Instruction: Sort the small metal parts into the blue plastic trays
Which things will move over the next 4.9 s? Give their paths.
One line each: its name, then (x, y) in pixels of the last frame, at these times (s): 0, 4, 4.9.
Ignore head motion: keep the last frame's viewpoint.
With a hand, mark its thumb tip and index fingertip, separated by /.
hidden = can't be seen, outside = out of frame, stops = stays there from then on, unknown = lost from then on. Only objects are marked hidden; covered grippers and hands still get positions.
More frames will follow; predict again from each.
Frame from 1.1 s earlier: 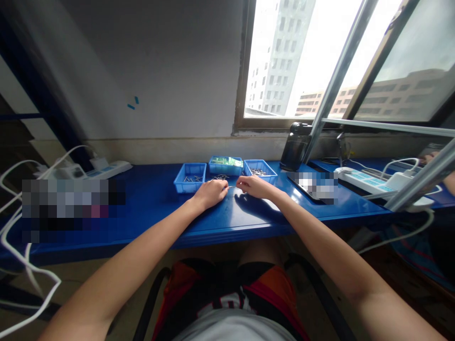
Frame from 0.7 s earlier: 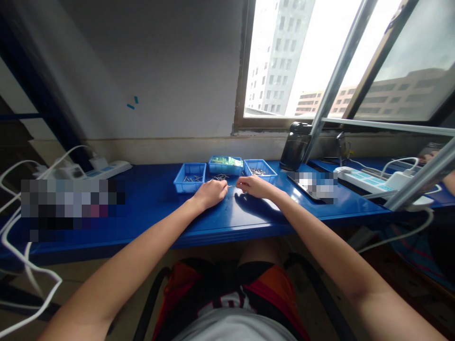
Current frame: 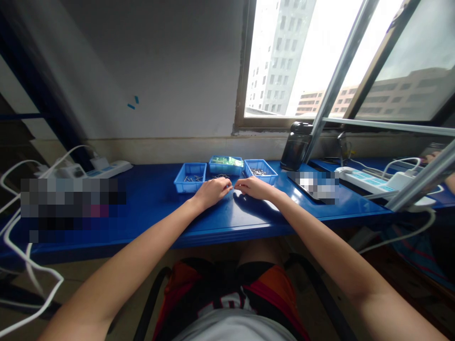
left hand: (231, 188)/(230, 189) (264, 184)/(259, 184) (226, 188)/(235, 185)
right hand: (237, 188)/(236, 191) (246, 183)/(246, 190) (240, 188)/(239, 190)

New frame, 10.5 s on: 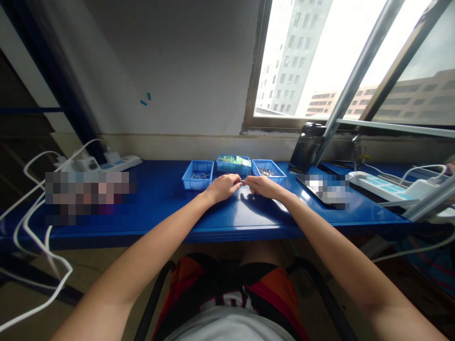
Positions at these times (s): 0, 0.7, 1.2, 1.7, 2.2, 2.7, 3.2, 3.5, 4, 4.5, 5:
small dark metal pin: hidden hidden hidden hidden hidden hidden hidden (238, 180) (239, 178) (265, 169) hidden
left hand: (241, 184)/(241, 184) (239, 187)/(238, 186) (239, 187)/(236, 188) (237, 187)/(237, 186) (238, 184)/(237, 186) (238, 184)/(237, 185) (238, 184)/(237, 185) (236, 182)/(234, 185) (237, 182)/(234, 184) (236, 187)/(233, 187) (235, 188)/(232, 188)
right hand: (246, 182)/(245, 188) (245, 188)/(242, 185) (246, 184)/(246, 189) (247, 187)/(246, 190) (246, 185)/(246, 190) (246, 185)/(246, 190) (246, 186)/(246, 190) (247, 186)/(243, 184) (248, 183)/(244, 184) (266, 170)/(262, 167) (252, 178)/(248, 177)

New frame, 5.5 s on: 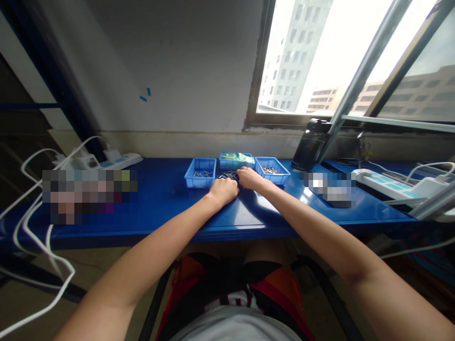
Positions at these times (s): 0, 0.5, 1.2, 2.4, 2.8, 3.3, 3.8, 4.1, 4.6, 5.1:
left hand: (236, 187)/(232, 190) (237, 186)/(232, 190) (238, 187)/(233, 189) (237, 186)/(232, 189) (239, 187)/(236, 184) (242, 186)/(240, 188) (243, 185)/(244, 184) (243, 185)/(244, 184) (244, 187)/(244, 184) (243, 185)/(239, 184)
right hand: (242, 178)/(240, 178) (244, 178)/(242, 177) (246, 177)/(243, 175) (255, 182)/(248, 184) (253, 184)/(244, 184) (248, 186)/(243, 185) (245, 184)/(243, 187) (245, 184)/(245, 186) (246, 185)/(243, 187) (247, 183)/(243, 181)

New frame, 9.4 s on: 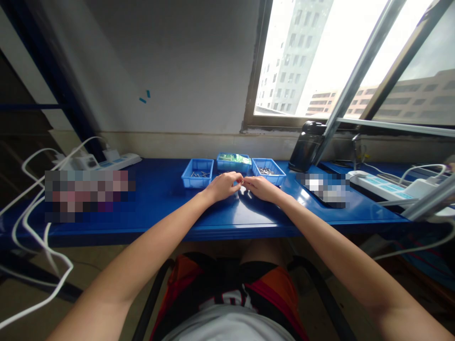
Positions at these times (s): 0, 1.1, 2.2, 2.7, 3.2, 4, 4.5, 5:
small bunch of metal pins: (243, 182) (246, 182) (246, 180) (246, 180) (243, 182) (245, 178) (261, 167) hidden
left hand: (241, 185)/(243, 184) (235, 184)/(235, 185) (235, 184)/(234, 186) (235, 186)/(233, 188) (241, 183)/(242, 184) (235, 183)/(234, 183) (235, 189)/(231, 190) (233, 189)/(229, 193)
right hand: (243, 184)/(243, 189) (247, 184)/(245, 186) (246, 182)/(245, 183) (247, 183)/(244, 183) (244, 186)/(243, 189) (245, 180)/(242, 181) (260, 168)/(257, 165) (229, 174)/(226, 175)

